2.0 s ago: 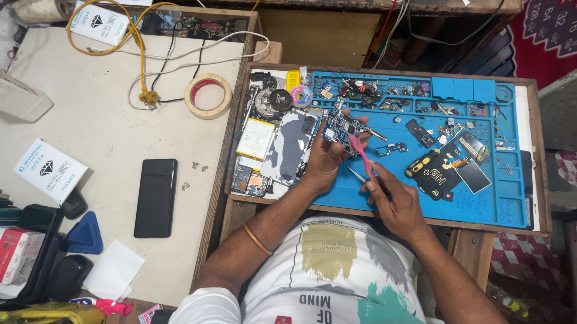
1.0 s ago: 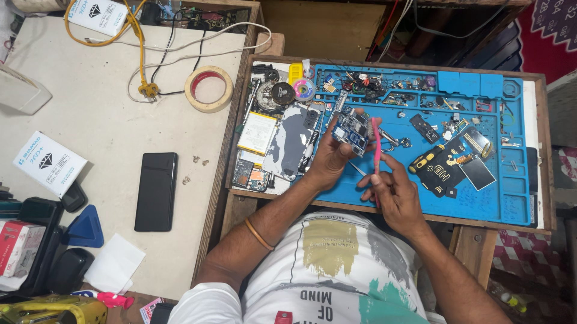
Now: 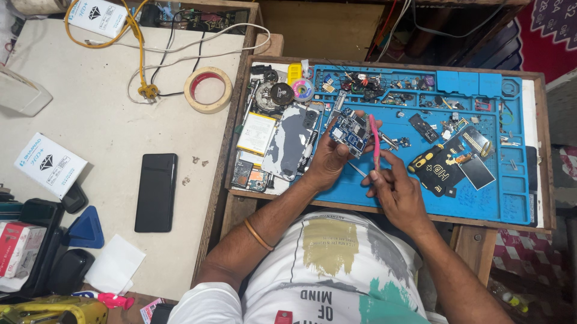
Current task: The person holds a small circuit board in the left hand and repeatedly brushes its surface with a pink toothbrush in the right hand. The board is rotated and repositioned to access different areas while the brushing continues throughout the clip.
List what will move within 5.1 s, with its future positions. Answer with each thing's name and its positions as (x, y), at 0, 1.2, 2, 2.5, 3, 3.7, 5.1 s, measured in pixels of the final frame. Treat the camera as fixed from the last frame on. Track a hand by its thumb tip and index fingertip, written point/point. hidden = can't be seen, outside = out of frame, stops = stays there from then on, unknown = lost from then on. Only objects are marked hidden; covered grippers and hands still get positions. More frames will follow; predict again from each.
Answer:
small blue circuit board: (352, 131) (348, 129) (353, 132) (359, 143) (351, 142) (358, 159) (359, 135)
pink toothbrush: (376, 149) (370, 155) (405, 143) (392, 150) (398, 152) (399, 155) (412, 155)
left hand: (342, 152)/(362, 113) (367, 160)/(343, 104) (323, 115)/(381, 132) (334, 118)/(383, 138) (327, 114)/(384, 130) (341, 125)/(393, 141) (355, 156)/(370, 111)
right hand: (373, 174)/(377, 152) (375, 182)/(371, 158) (406, 161)/(408, 140) (397, 165)/(395, 145) (405, 162)/(401, 146) (407, 161)/(404, 148) (419, 164)/(406, 149)

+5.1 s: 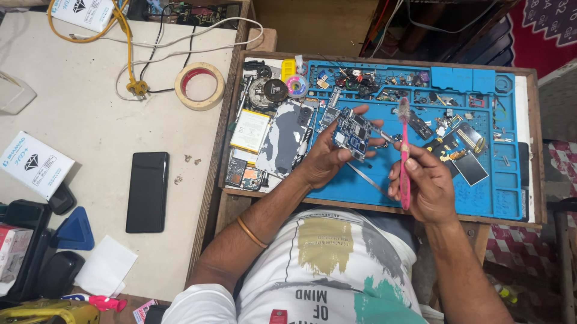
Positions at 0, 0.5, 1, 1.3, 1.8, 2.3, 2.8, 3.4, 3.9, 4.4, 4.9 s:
small blue circuit board: (352, 133) (356, 138) (359, 139) (356, 141) (358, 135) (376, 157) (395, 159) (391, 159) (389, 159) (391, 157) (389, 151)
pink toothbrush: (405, 153) (378, 157) (374, 161) (381, 149) (367, 165) (420, 128) (434, 125) (440, 133) (443, 130) (444, 134) (446, 134)
left hand: (349, 154)/(364, 109) (360, 167)/(363, 107) (351, 168)/(369, 111) (347, 164)/(370, 114) (339, 155)/(373, 113) (357, 139)/(396, 158) (373, 149)/(390, 159) (372, 154)/(379, 160) (372, 159)/(380, 158) (371, 158)/(382, 158) (367, 153)/(378, 150)
right hand: (412, 162)/(399, 147) (385, 176)/(380, 157) (385, 175)/(382, 157) (390, 166)/(390, 148) (377, 179)/(378, 161) (409, 160)/(403, 143) (417, 156)/(416, 144) (414, 160)/(418, 150) stops

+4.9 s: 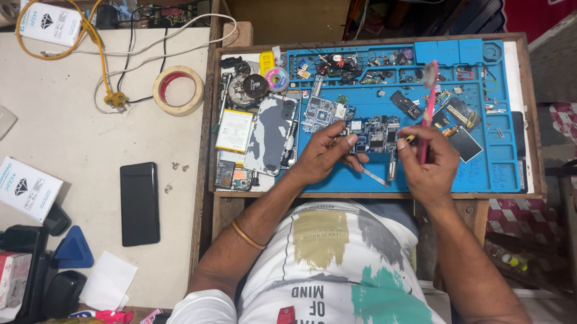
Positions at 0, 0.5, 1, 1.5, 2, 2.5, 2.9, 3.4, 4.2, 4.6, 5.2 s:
small blue circuit board: (374, 134) (369, 126) (370, 126) (355, 110) (356, 111) (362, 115) (353, 129) (338, 121) (334, 123) (327, 120) (327, 121)
pink toothbrush: (428, 112) (405, 107) (404, 111) (404, 115) (404, 115) (407, 114) (390, 122) (397, 112) (356, 137) (361, 136) (360, 134)
left hand: (352, 138)/(363, 134) (336, 124)/(358, 123) (342, 127)/(359, 133) (326, 116)/(341, 122) (326, 117)/(341, 124) (333, 123)/(345, 132) (339, 147)/(354, 105) (334, 142)/(342, 95) (334, 149)/(333, 94) (323, 141)/(330, 91) (317, 137)/(334, 95)
right hand: (402, 141)/(405, 132) (400, 139)/(394, 131) (401, 140)/(394, 132) (381, 150)/(388, 131) (385, 143)/(388, 131) (390, 143)/(393, 135) (379, 153)/(379, 142) (396, 140)/(394, 119) (362, 159)/(361, 133) (365, 155)/(364, 133) (360, 154)/(364, 129)

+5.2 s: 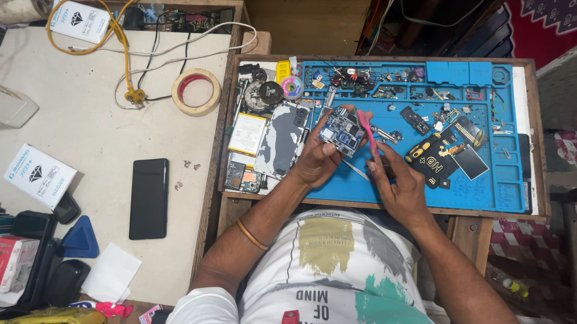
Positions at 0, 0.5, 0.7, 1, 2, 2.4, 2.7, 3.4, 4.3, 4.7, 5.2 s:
small blue circuit board: (343, 131) (340, 129) (341, 129) (341, 129) (345, 129) (350, 130) (353, 134) (356, 136) (347, 142) (350, 145) (351, 149)
pink toothbrush: (373, 146) (369, 146) (375, 144) (374, 144) (365, 156) (379, 145) (376, 146) (373, 157) (379, 151) (386, 149) (381, 150)
left hand: (333, 146)/(351, 106) (328, 142)/(349, 106) (329, 143)/(348, 106) (333, 145)/(347, 105) (340, 149)/(347, 104) (350, 155)/(355, 104) (353, 158)/(357, 106) (354, 163)/(361, 110) (323, 116)/(374, 127) (333, 124)/(378, 135) (334, 131)/(376, 135)
right hand: (372, 166)/(378, 142) (371, 172)/(376, 146) (377, 168)/(380, 143) (377, 167)/(377, 145) (372, 177)/(370, 153) (381, 172)/(380, 148) (381, 173)/(379, 149) (380, 174)/(378, 151) (390, 162)/(390, 147) (396, 159)/(396, 145) (393, 160)/(394, 147)

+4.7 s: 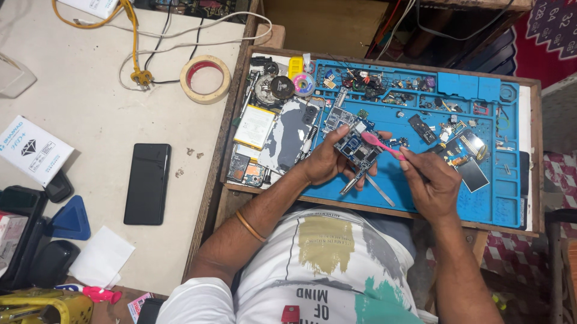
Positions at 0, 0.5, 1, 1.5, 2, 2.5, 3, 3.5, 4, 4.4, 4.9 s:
small blue circuit board: (359, 145) (360, 149) (359, 148) (349, 138) (352, 135) (378, 155) (386, 159) (390, 157) (387, 156) (387, 145) (376, 123)
pink toothbrush: (393, 152) (388, 152) (387, 156) (404, 155) (401, 148) (409, 154) (419, 147) (426, 149) (423, 161) (422, 155) (418, 148)
left hand: (345, 122)/(387, 138) (346, 129)/(385, 137) (345, 131)/(383, 137) (331, 119)/(379, 130) (333, 119)/(377, 123) (367, 145)/(390, 138) (371, 145)/(393, 153) (372, 149)/(385, 149) (370, 146)/(378, 149) (363, 136)/(370, 141) (350, 122)/(356, 126)
right hand: (402, 162)/(404, 148) (399, 164)/(402, 151) (398, 166)/(398, 153) (413, 164)/(413, 152) (411, 160)/(414, 147) (397, 166)/(402, 152) (403, 164)/(407, 149) (413, 160)/(415, 149) (411, 162)/(418, 153) (410, 165)/(428, 141) (398, 167)/(406, 144)

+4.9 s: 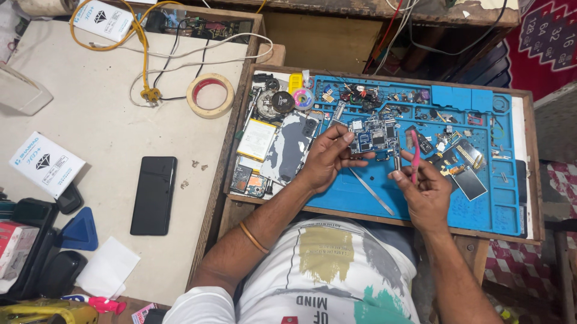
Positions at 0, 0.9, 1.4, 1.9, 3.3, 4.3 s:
small blue circuit board: (373, 134) (368, 135) (368, 136) (370, 138) (365, 149) (359, 144)
pink toothbrush: (416, 157) (428, 155) (418, 160) (410, 160) (404, 161) (378, 157)
left hand: (348, 134)/(355, 138) (338, 127)/(355, 133) (342, 128)/(354, 139) (345, 135)/(352, 145) (356, 163)/(371, 125) (352, 152)/(365, 119)
right hand: (396, 176)/(404, 154) (397, 174)/(400, 155) (390, 177)/(397, 155) (388, 178)/(398, 157) (393, 173)/(391, 159) (383, 181)/(387, 157)

